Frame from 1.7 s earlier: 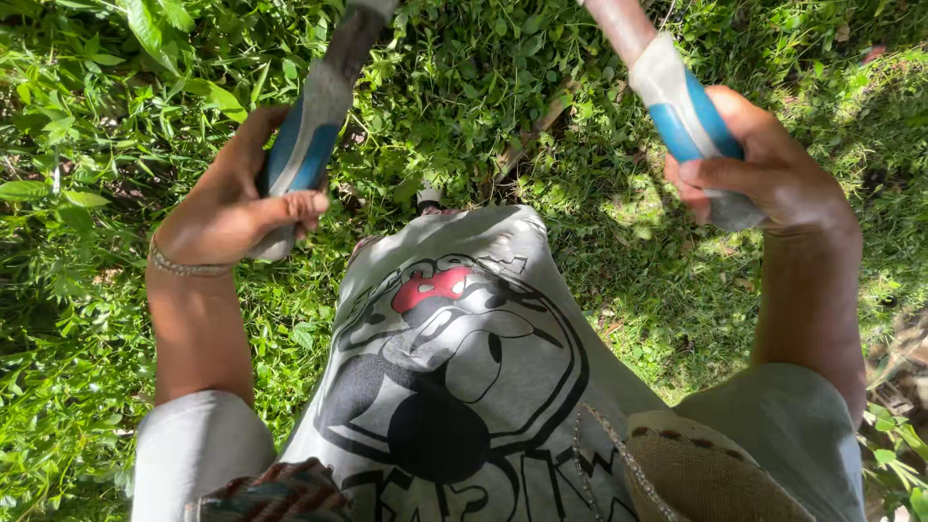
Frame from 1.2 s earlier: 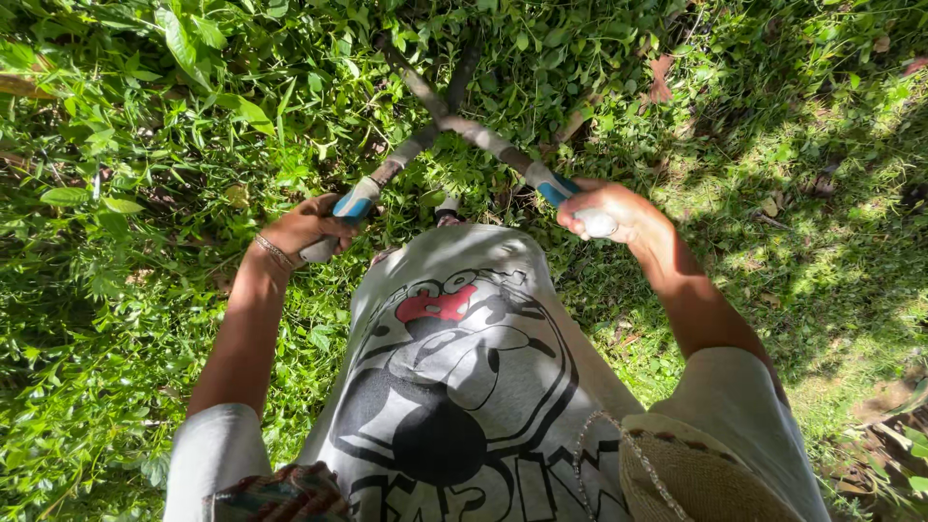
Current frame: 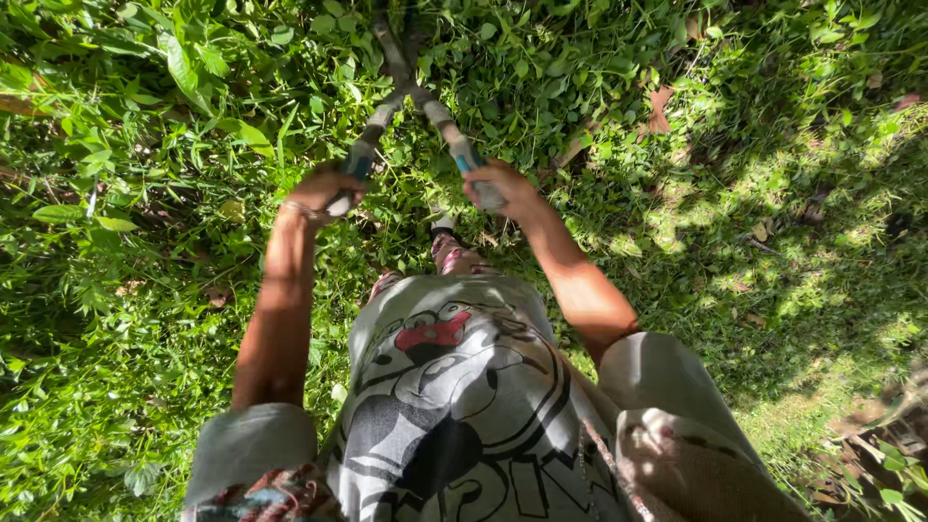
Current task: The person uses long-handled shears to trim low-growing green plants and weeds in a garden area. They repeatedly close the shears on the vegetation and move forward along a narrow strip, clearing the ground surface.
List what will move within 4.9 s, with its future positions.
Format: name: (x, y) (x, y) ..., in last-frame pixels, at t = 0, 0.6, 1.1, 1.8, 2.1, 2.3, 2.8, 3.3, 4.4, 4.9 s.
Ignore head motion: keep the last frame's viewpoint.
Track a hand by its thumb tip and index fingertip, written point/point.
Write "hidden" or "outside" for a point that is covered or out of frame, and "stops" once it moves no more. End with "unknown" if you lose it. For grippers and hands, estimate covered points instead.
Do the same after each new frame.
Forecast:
long-handled shears with blue and grey grips: (407, 90) (472, 68) (462, 29) (227, 131) (75, 65) (51, 92) (3, 165) outside outside outside
left hand: (367, 190)/(365, 175) (455, 150)/(441, 128) (445, 109)/(439, 106) (268, 302)/(267, 277) (192, 167)/(200, 168) (181, 196)/(188, 197) (150, 288)/(152, 270) (149, 344)/(151, 323) (109, 279)/(115, 267) outside
right hand: (463, 177)/(464, 172) (522, 142)/(521, 139) (499, 122)/(501, 125) (398, 152)/(394, 139) (204, 105)/(212, 103) (179, 102)/(187, 100) (106, 102)/(131, 99) (13, 89)/(42, 93) (50, 87)/(70, 82) outside

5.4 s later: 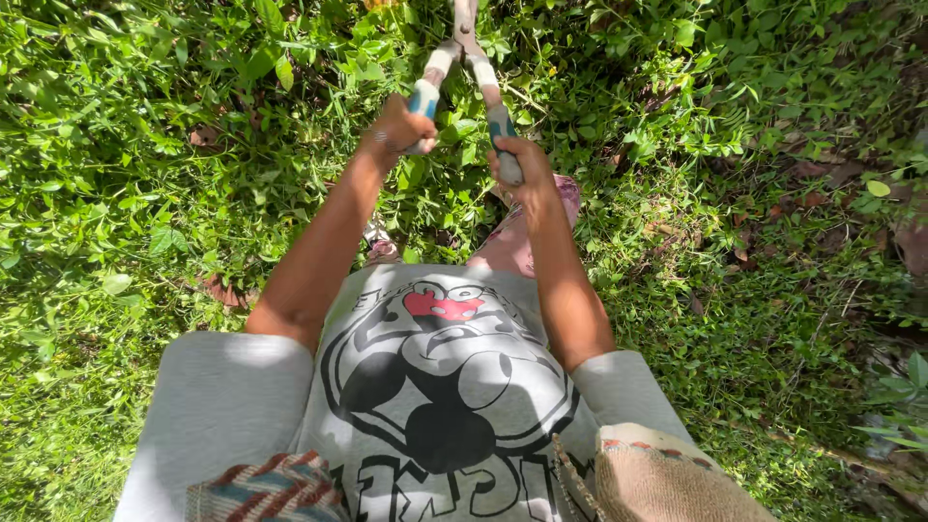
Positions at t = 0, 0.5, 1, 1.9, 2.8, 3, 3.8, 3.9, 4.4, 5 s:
long-handled shears with blue and grey grips: (464, 39) outside (468, 38) (490, 108) (498, 85) (504, 107) outside outside outside outside
left hand: (428, 125)/(421, 112) (349, 85)/(345, 57) (378, 154)/(380, 150) (382, 188)/(381, 174) (463, 185)/(453, 171) (425, 180)/(421, 176) (455, 90)/(448, 84) (500, 74)/(492, 70) (586, 33)/(570, 26) (504, 119)/(479, 98)
right hand: (499, 140)/(502, 144) (521, 106)/(519, 106) (523, 165)/(522, 158) (551, 228)/(544, 225) (507, 190)/(507, 185) (545, 212)/(541, 212) (537, 122)/(534, 122) (537, 90)/(532, 94) (684, 39)/(675, 40) outside

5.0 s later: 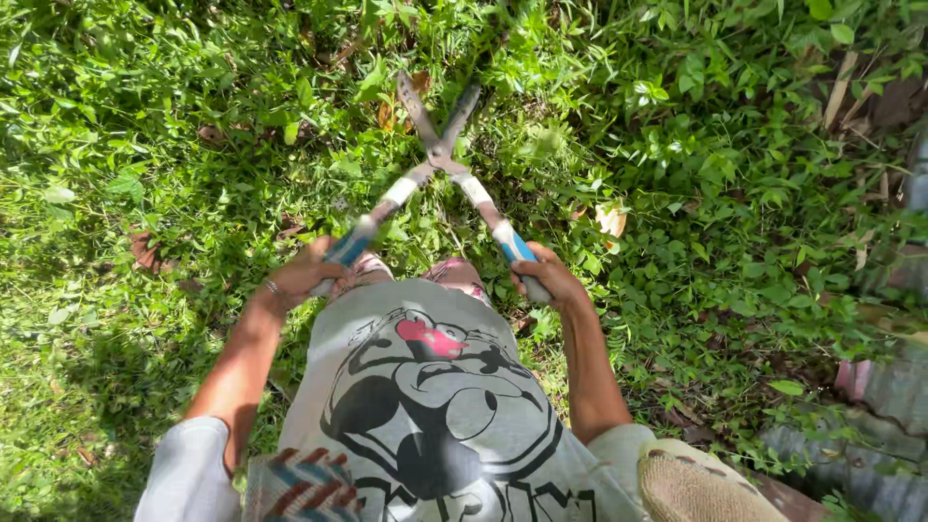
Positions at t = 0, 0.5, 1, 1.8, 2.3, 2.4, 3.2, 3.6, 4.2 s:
long-handled shears with blue and grey grips: (438, 157) (354, 14) outside outside (244, 36) (244, 34) (249, 13) (267, 16) outside
left hand: (349, 270)/(351, 247) (339, 153)/(326, 133) (303, 133)/(289, 107) (292, 129)/(290, 125) (263, 167)/(263, 170) (246, 179)/(247, 171) (230, 173)/(238, 159) (257, 147)/(254, 145) (245, 94)/(245, 94)
right hand: (516, 264)/(515, 257) (412, 141)/(415, 134) (364, 123)/(373, 116) (330, 118)/(336, 116) (325, 174)/(336, 164) (342, 184)/(349, 169) (368, 154)/(374, 149) (370, 128)/(372, 124) (352, 81)/(353, 76)

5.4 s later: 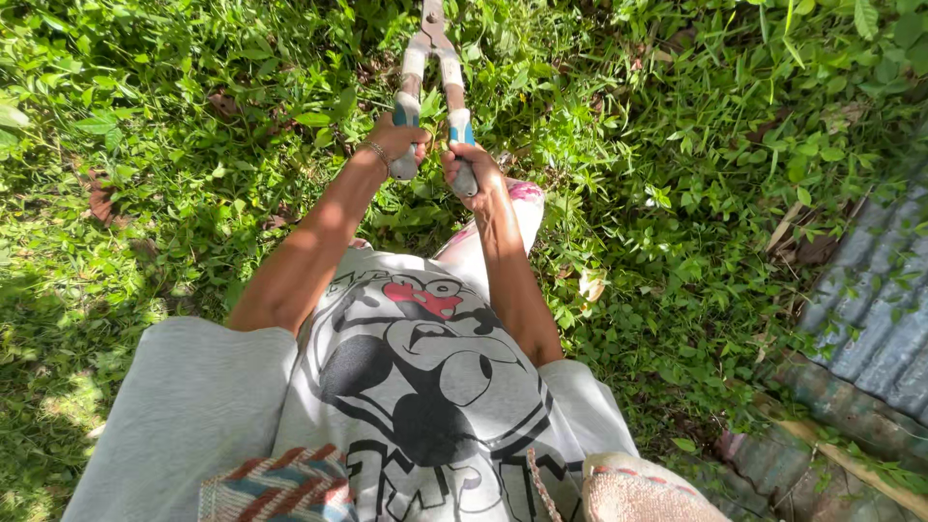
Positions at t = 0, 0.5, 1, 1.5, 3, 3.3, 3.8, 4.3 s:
long-handled shears with blue and grey grips: (432, 28) (420, 68) (421, 50) (422, 42) (401, 101) (396, 57) (375, 58) (417, 114)
left hand: (415, 143)/(405, 139) (355, 155)/(352, 156) (327, 147)/(329, 140) (363, 146)/(358, 141) (315, 204)/(316, 187) (387, 141)/(373, 132) (323, 149)/(322, 138) (343, 204)/(343, 179)
right hand: (455, 154)/(456, 155) (473, 175)/(470, 172) (487, 164)/(484, 161) (470, 155)/(468, 146) (488, 185)/(481, 180) (424, 150)/(426, 152) (433, 142)/(432, 142) (467, 219)/(466, 216)

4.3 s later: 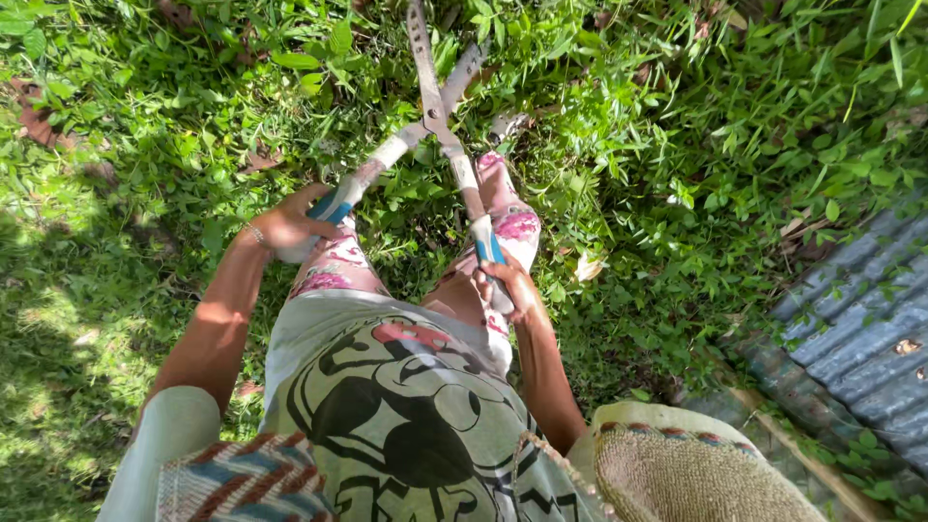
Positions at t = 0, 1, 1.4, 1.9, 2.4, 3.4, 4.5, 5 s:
long-handled shears with blue and grey grips: (434, 120) (492, 101) (465, 120) (476, 144) (571, 208) (570, 226) (603, 176) (574, 206)
left hand: (340, 235)/(339, 193) (436, 229)/(425, 196) (324, 217)/(332, 175) (370, 255)/(370, 220) (475, 260)/(477, 234) (444, 257)/(455, 229) (500, 245)/(499, 208) (451, 215)/(459, 192)
right hand: (483, 262)/(481, 251) (481, 239)/(482, 228) (509, 263)/(506, 238) (492, 287)/(492, 270) (524, 306)/(523, 297) (548, 349)/(542, 334) (530, 272)/(525, 266) (537, 328)/(530, 310)

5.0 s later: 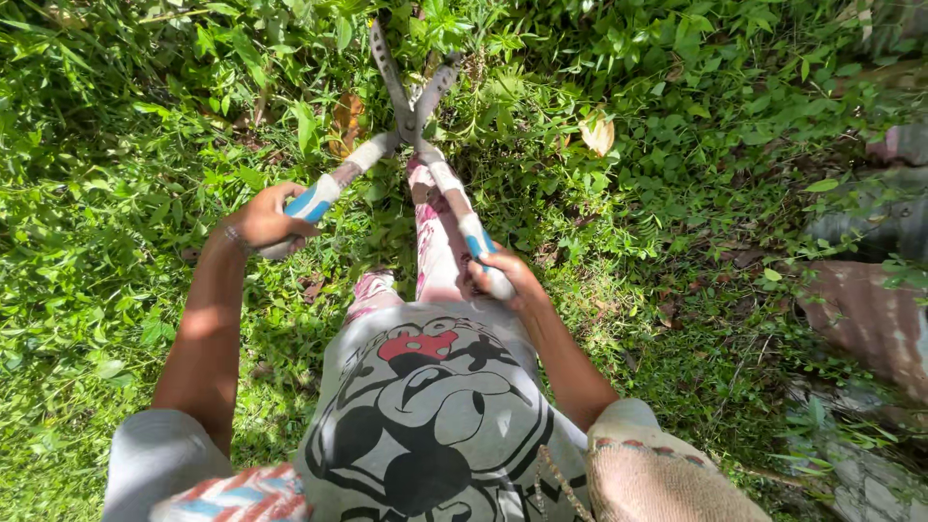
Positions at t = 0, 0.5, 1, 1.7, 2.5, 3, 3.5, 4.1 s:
long-handled shears with blue and grey grips: (407, 132) (419, 161) (413, 144) (384, 144) (299, 116) (213, 219) outside (256, 285)
left hand: (326, 234)/(325, 211) (319, 274)/(322, 249) (352, 267)/(350, 257) (359, 269)/(356, 256) (346, 222)/(337, 212) (228, 382)/(223, 337) (62, 202)/(9, 169) (306, 403)/(306, 387)
right hand: (477, 251)/(467, 241) (496, 284)/(488, 272) (489, 236)/(491, 228) (462, 217)/(458, 212) (363, 194)/(366, 192) (407, 252)/(386, 229) (102, 165)/(93, 142) (393, 293)/(383, 276)

